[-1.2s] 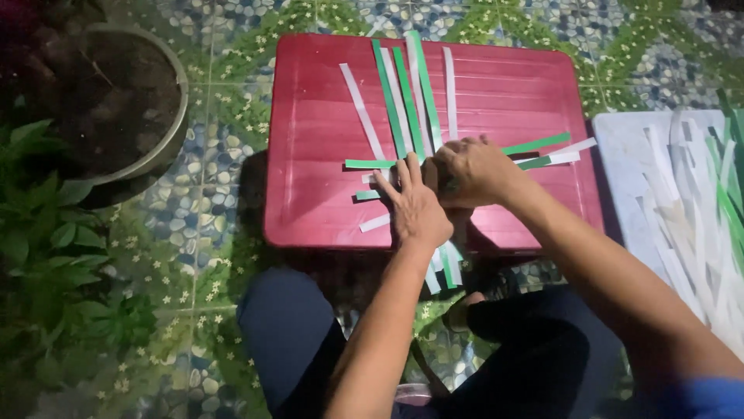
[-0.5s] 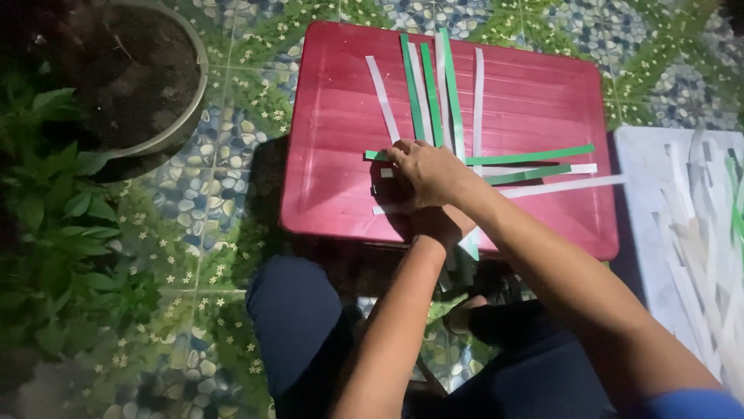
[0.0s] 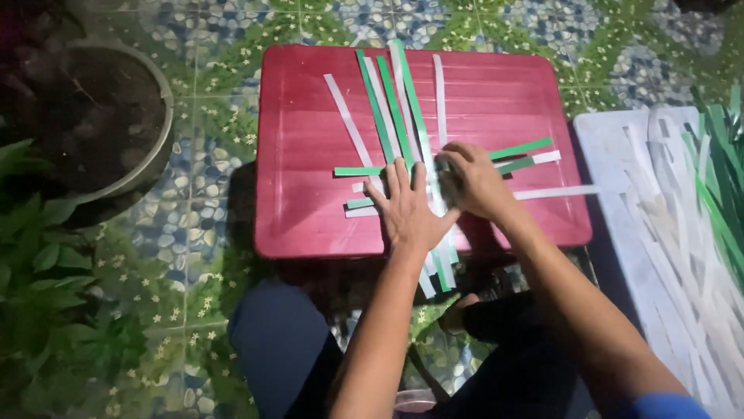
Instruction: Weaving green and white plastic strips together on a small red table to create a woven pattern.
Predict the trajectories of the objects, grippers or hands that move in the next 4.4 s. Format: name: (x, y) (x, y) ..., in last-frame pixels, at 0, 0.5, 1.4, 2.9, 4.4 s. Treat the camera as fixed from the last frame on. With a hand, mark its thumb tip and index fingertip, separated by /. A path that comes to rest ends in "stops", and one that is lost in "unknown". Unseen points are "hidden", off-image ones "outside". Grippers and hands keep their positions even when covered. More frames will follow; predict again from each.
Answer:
long white plastic strip: (517, 196) (516, 196) (487, 216) (484, 212) (465, 193)
left hand: (457, 218)/(421, 165) (464, 205)/(420, 165) (470, 215)/(421, 166) (479, 225)/(422, 165) (476, 225)/(422, 167)
right hand: (436, 177)/(432, 153) (452, 174)/(445, 160) (452, 217)/(438, 157) (461, 216)/(433, 158) (438, 202)/(436, 164)

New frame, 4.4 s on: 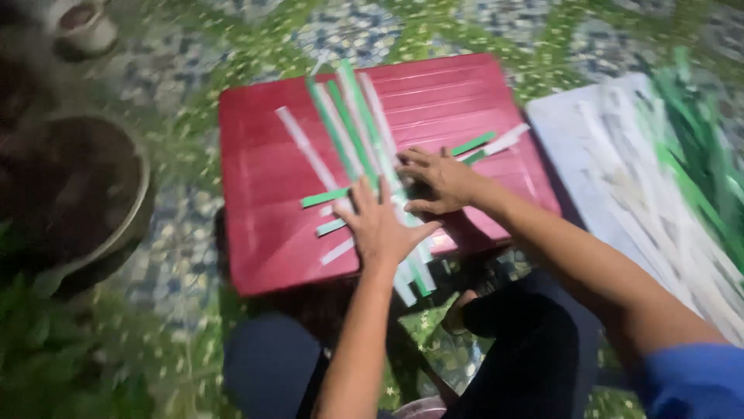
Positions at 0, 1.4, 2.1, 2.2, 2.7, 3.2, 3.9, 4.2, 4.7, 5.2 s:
left hand: (440, 226)/(381, 178) (437, 214)/(376, 170) (422, 202)/(380, 171) (427, 204)/(380, 170) (427, 202)/(380, 169) (398, 202)/(382, 176) (395, 202)/(379, 176) (395, 202)/(379, 175) (394, 202)/(379, 175) (393, 198)/(360, 171)
right hand: (404, 209)/(397, 172) (724, 236)/(734, 226) outside outside (679, 239)/(683, 228) (426, 180)/(419, 167) (420, 207)/(405, 182) (418, 209)/(405, 181) (412, 208)/(398, 179) (411, 212)/(389, 155)

